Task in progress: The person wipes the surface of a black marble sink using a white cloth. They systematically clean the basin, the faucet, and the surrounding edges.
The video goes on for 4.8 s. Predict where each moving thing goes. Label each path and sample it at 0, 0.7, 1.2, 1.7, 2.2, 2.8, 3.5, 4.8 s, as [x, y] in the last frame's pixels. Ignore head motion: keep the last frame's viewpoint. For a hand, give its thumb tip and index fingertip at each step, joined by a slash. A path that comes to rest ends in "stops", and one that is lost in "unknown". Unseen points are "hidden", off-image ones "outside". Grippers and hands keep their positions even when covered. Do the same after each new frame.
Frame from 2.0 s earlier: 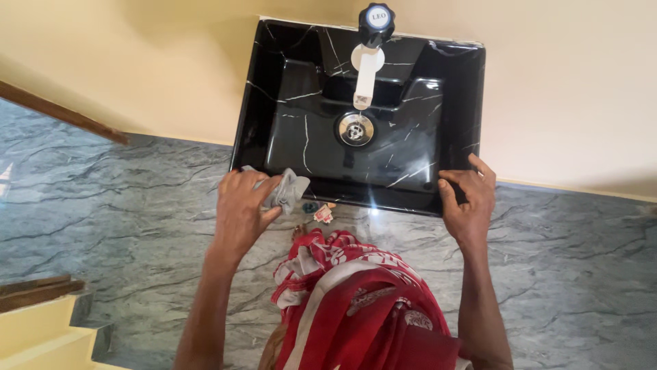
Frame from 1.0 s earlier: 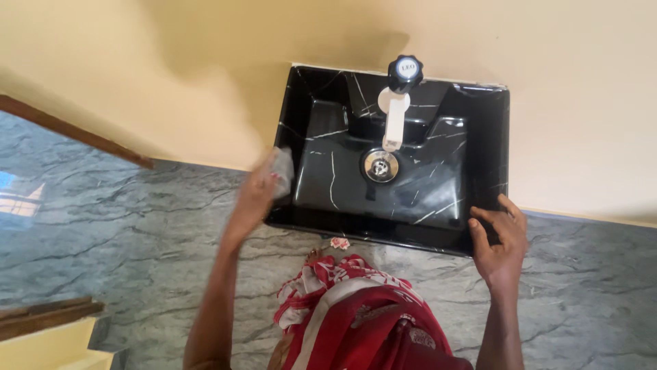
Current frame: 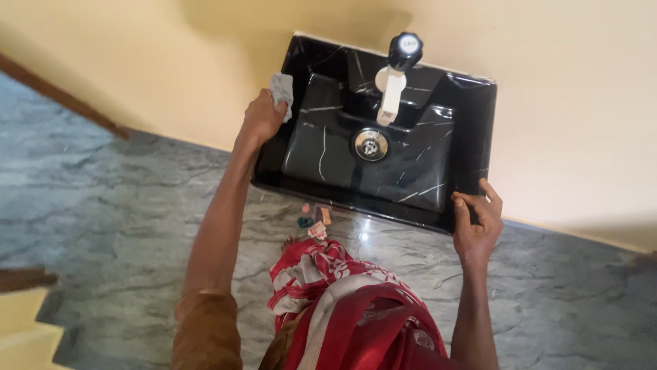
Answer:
light grey-white cloth: [281, 95] [395, 203] [302, 175] [311, 138] [321, 118] [320, 84] [341, 173] [423, 132]
left hand: [285, 102]/[269, 99] [414, 211]/[411, 201] [312, 178]/[304, 179] [314, 139]/[307, 131] [308, 103]/[320, 86] [325, 117]/[319, 88] [337, 181]/[332, 169] [310, 166]/[310, 151]
right hand: [460, 200]/[458, 194] [462, 197]/[458, 196] [459, 197]/[457, 196] [460, 199]/[457, 198] [464, 199]/[460, 199] [466, 201]/[462, 200] [464, 202]/[464, 201] [431, 164]/[408, 141]

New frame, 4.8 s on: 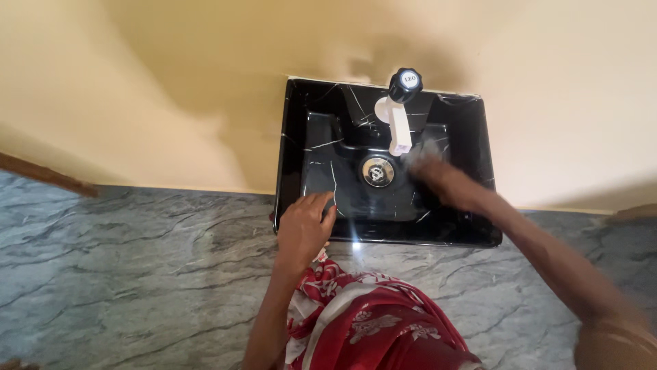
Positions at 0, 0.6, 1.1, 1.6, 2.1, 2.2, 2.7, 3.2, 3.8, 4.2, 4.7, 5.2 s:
light grey-white cloth: [423, 157] [322, 142] [371, 216] [370, 224] [495, 218] [492, 202] [463, 132] [426, 202] [392, 212] [323, 142] [352, 216] [391, 248]
left hand: [333, 209]/[330, 195] [310, 199]/[289, 167] [297, 193]/[286, 166] [298, 192]/[291, 164] [304, 190]/[275, 161] [304, 188]/[280, 160] [295, 190]/[278, 179] [295, 184]/[279, 176] [296, 186]/[280, 176] [303, 184]/[289, 174] [295, 180]/[285, 170] [295, 184]/[284, 175]
right hand: [435, 186]/[411, 168] [330, 165]/[318, 142] [396, 232]/[369, 222] [393, 247]/[374, 237] [511, 247]/[499, 231] [505, 232]/[494, 212] [455, 155]/[445, 143] [450, 219]/[424, 208] [432, 233]/[390, 220] [338, 164]/[316, 144] [369, 228]/[350, 220] [413, 267]/[391, 255]

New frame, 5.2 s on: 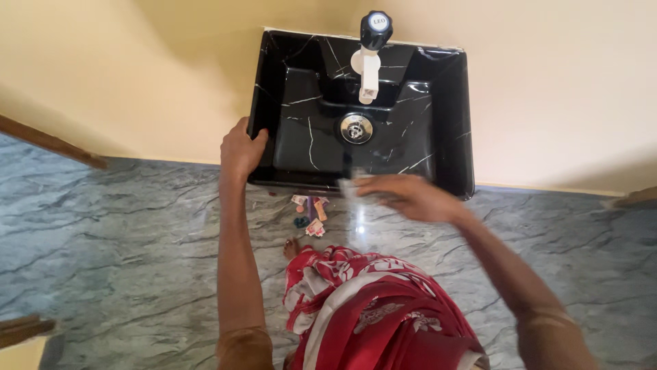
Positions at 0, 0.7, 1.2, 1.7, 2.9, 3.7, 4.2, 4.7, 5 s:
light grey-white cloth: [355, 189] [438, 183] [461, 104] [464, 77] [426, 203] [348, 209] [332, 213] [262, 159] [243, 161]
left hand: [265, 129]/[256, 121] [268, 124]/[260, 119] [268, 128]/[259, 119] [267, 133]/[256, 122] [253, 129]/[253, 122] [256, 150]/[258, 130] [247, 175]/[267, 171] [206, 185]/[206, 153] [237, 187]/[240, 154]
right hand: [377, 209]/[354, 196] [457, 207]/[435, 200] [459, 125]/[456, 102] [458, 88]/[466, 62] [438, 202]/[455, 196] [326, 213]/[362, 211] [314, 220]/[316, 206] [239, 180]/[240, 167] [238, 179]/[230, 162]

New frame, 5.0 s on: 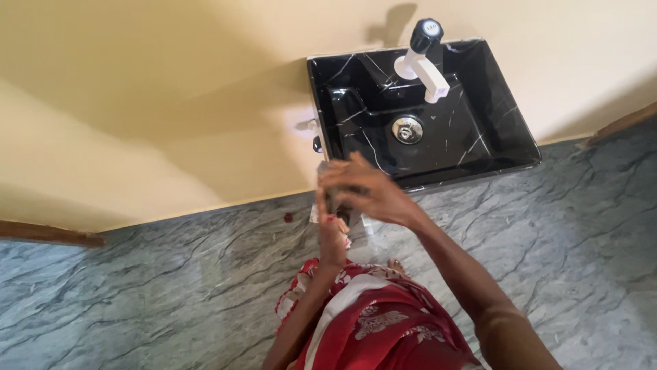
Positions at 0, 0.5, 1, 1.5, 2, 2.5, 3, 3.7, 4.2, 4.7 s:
light grey-white cloth: [333, 183] [321, 116] [340, 171] [415, 183] [372, 176] [428, 171] [284, 149] [289, 94] [305, 136] [341, 166]
left hand: [335, 210]/[317, 179] [319, 98]/[299, 89] [341, 164]/[317, 141] [438, 191]/[431, 173] [383, 172]/[369, 178] [441, 175]/[428, 177] [238, 145]/[230, 145] [290, 86]/[271, 81] [307, 121]/[292, 139] [345, 178]/[335, 155]
right hand: [337, 201]/[324, 187] [414, 173]/[414, 170] [423, 179]/[421, 172] [476, 142]/[474, 143] [480, 145]/[476, 143] [489, 140]/[479, 143] [484, 140]/[477, 140] [489, 144]/[489, 136] [485, 143]/[482, 144] [482, 146]/[481, 145]

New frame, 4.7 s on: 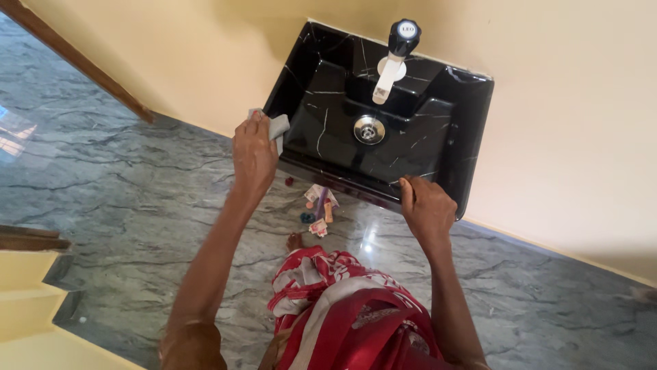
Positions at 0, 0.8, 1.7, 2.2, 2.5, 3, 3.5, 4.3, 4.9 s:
light grey-white cloth: [270, 127] [279, 150] [286, 64] [264, 105] [302, 153] [364, 179] [435, 115] [317, 90] [304, 138]
left hand: [271, 141]/[266, 115] [298, 170]/[293, 149] [298, 66]/[300, 55] [273, 109]/[274, 95] [330, 158]/[323, 163] [365, 178]/[359, 177] [278, 130]/[278, 119] [292, 138]/[289, 115] [296, 100]/[300, 65]
right hand: [402, 179]/[407, 180] [403, 178]/[408, 174] [405, 181]/[411, 179] [393, 182]/[399, 182] [388, 191]/[393, 184] [372, 182]/[372, 166] [425, 136]/[421, 124] [319, 123]/[303, 100] [322, 162]/[292, 144]

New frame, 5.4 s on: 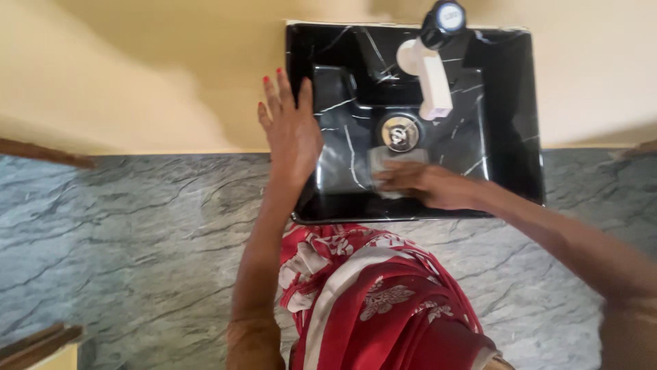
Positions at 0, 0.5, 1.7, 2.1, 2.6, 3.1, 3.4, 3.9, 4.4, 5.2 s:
light grey-white cloth: [396, 170] [468, 62] [516, 169] [499, 86] [518, 124] [404, 208] [350, 219] [423, 214] [357, 218] [339, 154]
left hand: [307, 116]/[305, 79] [308, 119]/[291, 77] [305, 118]/[293, 94] [303, 119]/[295, 93] [303, 117]/[294, 96] [311, 127]/[300, 106] [309, 126]/[297, 106] [305, 126]/[296, 105] [296, 118]/[275, 86] [307, 119]/[278, 87]
right hand: [413, 195]/[381, 188] [461, 87]/[449, 59] [521, 197]/[510, 175] [500, 95]/[509, 61] [520, 129]/[517, 127] [396, 225]/[411, 190] [365, 235]/[340, 205] [417, 221]/[409, 192] [373, 231]/[349, 200] [345, 191]/[339, 168]

